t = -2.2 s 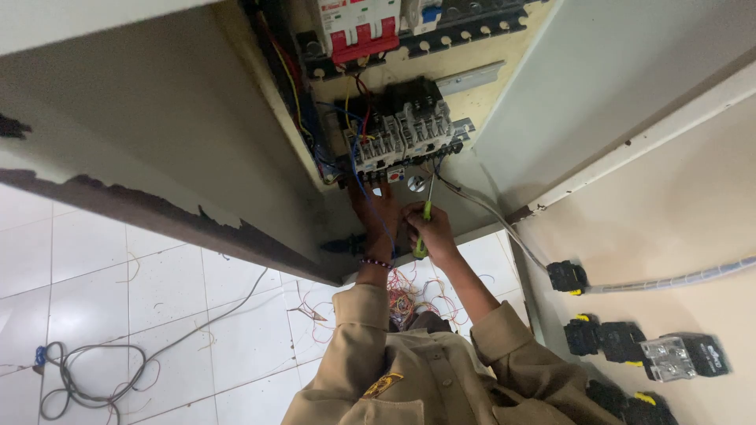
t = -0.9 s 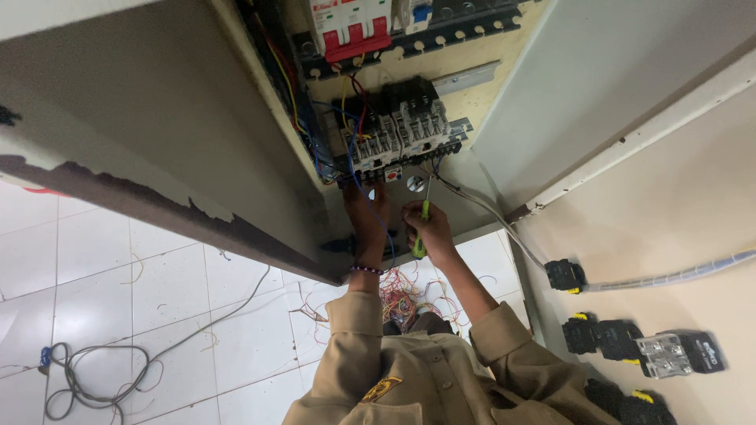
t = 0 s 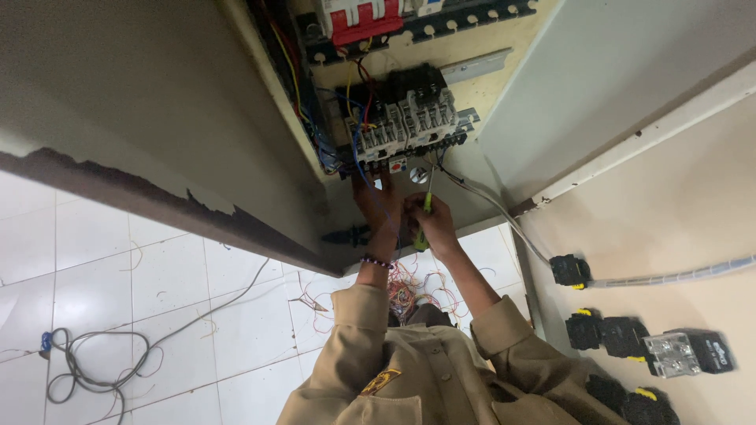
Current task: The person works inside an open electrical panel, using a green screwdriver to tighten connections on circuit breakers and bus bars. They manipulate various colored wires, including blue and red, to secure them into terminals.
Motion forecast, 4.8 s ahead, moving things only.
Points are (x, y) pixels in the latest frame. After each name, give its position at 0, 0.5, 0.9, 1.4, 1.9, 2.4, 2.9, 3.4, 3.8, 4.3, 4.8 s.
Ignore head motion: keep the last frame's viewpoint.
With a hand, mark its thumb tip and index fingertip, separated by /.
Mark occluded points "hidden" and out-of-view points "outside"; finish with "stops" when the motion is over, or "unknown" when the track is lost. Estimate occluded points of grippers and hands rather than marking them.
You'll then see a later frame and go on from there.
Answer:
green screwdriver: (428, 205) (428, 205) (427, 205) (428, 204) (425, 204) (406, 203) (403, 201) (400, 199) (397, 197) (403, 205) (405, 206)
blue wire: (365, 182) (367, 187) (367, 181) (368, 188) (366, 187) (366, 189) (369, 189) (370, 199) stops
left hand: (375, 167)/(363, 159) (379, 166)/(368, 164) (388, 170)/(377, 165) (382, 167)/(378, 180) (381, 171)/(378, 185) (382, 171)/(384, 181) (373, 178)/(370, 167) (389, 184)/(392, 182) (389, 188)/(390, 183) (396, 188)/(398, 192) (395, 186)/(402, 188)
right hand: (408, 205)/(405, 203) (408, 205)/(405, 203) (412, 207)/(408, 204) (409, 207)/(407, 203) (410, 213)/(413, 199) (406, 212)/(401, 195) (402, 207)/(396, 191) (392, 214)/(393, 198) (395, 209)/(396, 191) stops

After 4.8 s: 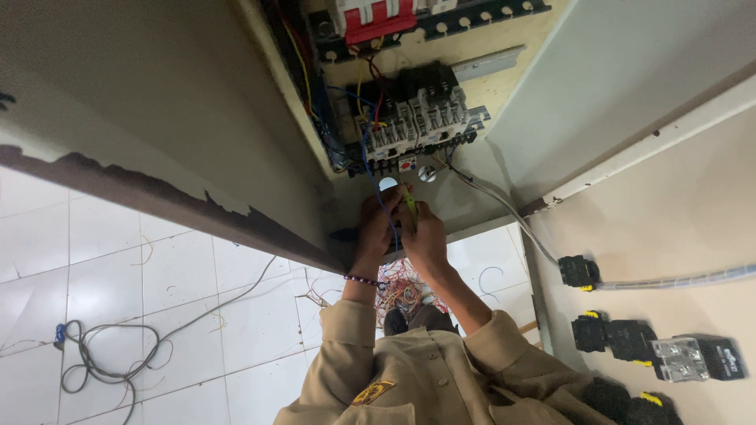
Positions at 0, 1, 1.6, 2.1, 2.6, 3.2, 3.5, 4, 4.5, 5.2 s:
blue wire: (377, 196) (376, 195) (373, 196) (369, 197) (379, 196) (379, 194) (379, 195) (365, 173) (346, 168) (320, 122)
left hand: (402, 185)/(408, 187) (403, 185)/(411, 188) (402, 185)/(409, 185) (399, 183)/(405, 187) (394, 191)/(399, 191) (394, 189)/(397, 201) (394, 186)/(398, 192) (366, 219)/(395, 217) (344, 185)/(345, 169) (320, 120)/(311, 102)
right hand: (405, 210)/(407, 212) (409, 202)/(404, 211) (401, 205)/(407, 214) (411, 197)/(397, 213) (411, 195)/(405, 211) (408, 193)/(398, 209) (410, 192)/(398, 205) (427, 194)/(413, 205) (427, 199)/(411, 206) (424, 202)/(411, 210)

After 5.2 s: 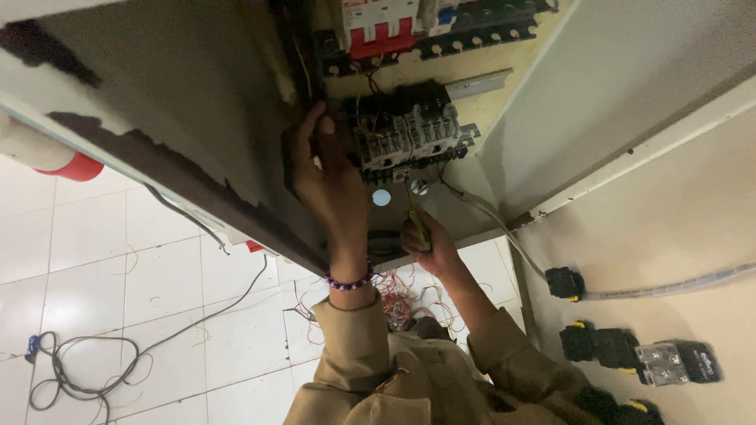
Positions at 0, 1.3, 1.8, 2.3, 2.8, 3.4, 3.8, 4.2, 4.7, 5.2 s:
blue wire: (324, 125) (322, 100) (330, 90) (338, 86) (343, 78) (364, 74) (362, 73) (360, 72) (311, 108) (303, 103)
left hand: (324, 123)/(316, 107) (333, 82)/(327, 86) (332, 80)/(332, 62) (340, 83)/(348, 64) (350, 81)/(351, 73) (367, 74)/(371, 59) (372, 70)/(375, 57) (369, 71)/(367, 54) (320, 102)/(317, 91) (316, 86)/(309, 71)

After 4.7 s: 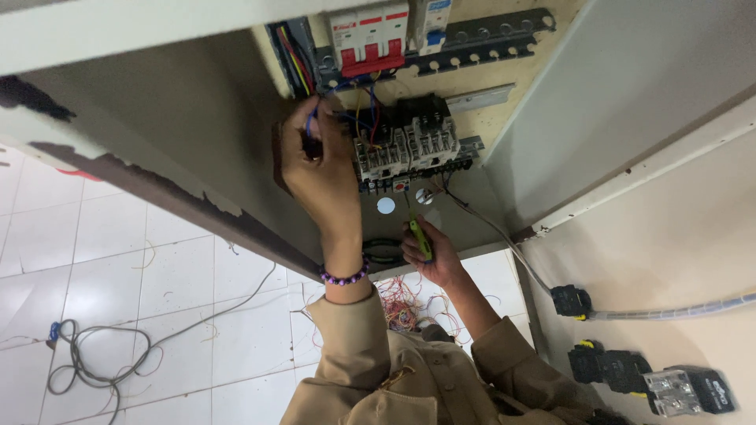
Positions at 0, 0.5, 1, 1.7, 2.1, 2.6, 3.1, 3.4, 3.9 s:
blue wire: (311, 120) (303, 116) (317, 89) (312, 111) (325, 153) (331, 165) (340, 174) (335, 183) (336, 184)
left hand: (319, 115)/(316, 104) (316, 100)/(309, 86) (309, 103)/(308, 86) (321, 131)/(325, 133) (331, 170)/(336, 169) (339, 177)/(338, 174) (345, 177)/(341, 176) (349, 183)/(343, 182) (342, 185)/(343, 180)

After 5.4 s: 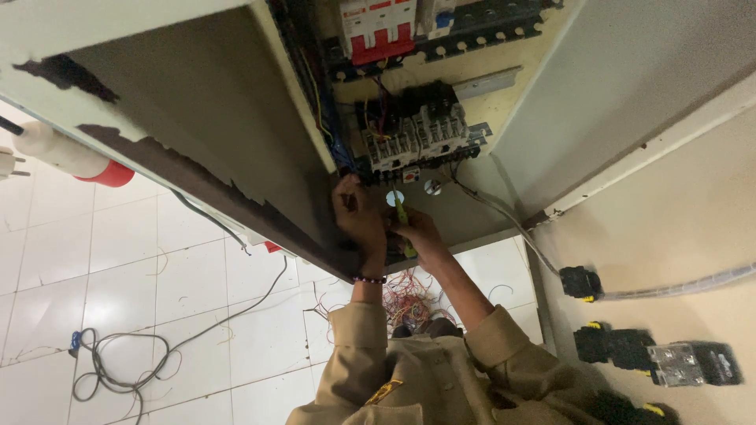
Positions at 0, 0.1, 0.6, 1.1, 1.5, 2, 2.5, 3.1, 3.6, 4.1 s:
green screwdriver: (400, 213) (400, 212) (403, 208) (435, 197) (441, 198) (471, 180) (484, 165) (487, 154) (493, 149) (494, 146)
blue wire: (347, 172) (348, 172) (351, 170) (425, 236) (427, 252) (450, 262) (469, 253) (472, 247) (470, 235) (461, 211)
left hand: (353, 183)/(351, 179) (354, 183)/(351, 176) (353, 178)/(353, 181) (364, 178)/(361, 183) (348, 179)/(352, 187) (355, 181)/(353, 192) (363, 176)/(360, 181) (364, 177)/(362, 181) (361, 174)/(364, 181) (421, 187)/(430, 186)
right hand: (385, 219)/(385, 213) (382, 219)/(381, 213) (390, 220)/(389, 212) (424, 206)/(421, 203) (432, 203)/(437, 209) (460, 181)/(465, 183) (471, 159)/(481, 165) (471, 151)/(484, 155) (478, 144)/(491, 151) (483, 147)/(482, 155)

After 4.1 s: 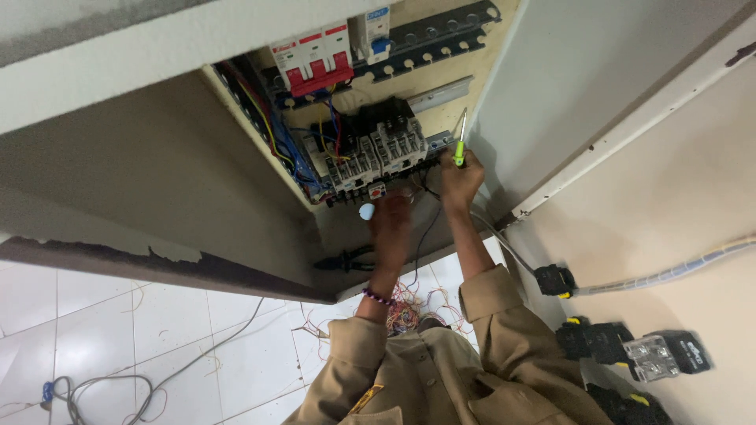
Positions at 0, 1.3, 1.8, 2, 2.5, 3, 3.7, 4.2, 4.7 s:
green screwdriver: (459, 151) (468, 157) (466, 151) (470, 151) (473, 158) (471, 154) (467, 154) (438, 202) (473, 166)
blue wire: (435, 217) (446, 189) (445, 184) (442, 185) (438, 162) (438, 163) (434, 167) (430, 170) (439, 162)
left hand: (393, 198)/(402, 196) (427, 185)/(435, 191) (448, 183)/(452, 189) (437, 181)/(436, 181) (416, 188)/(411, 168) (417, 187)/(407, 165) (408, 171)/(404, 170) (413, 164)/(401, 172) (414, 169)/(399, 177)
right hand: (449, 152)/(449, 160) (448, 151)/(447, 163) (452, 147)/(452, 157) (453, 145)/(456, 155) (450, 152)/(452, 152) (447, 148)/(454, 148) (442, 152)/(449, 157) (418, 212)/(421, 213) (451, 159)/(452, 158)

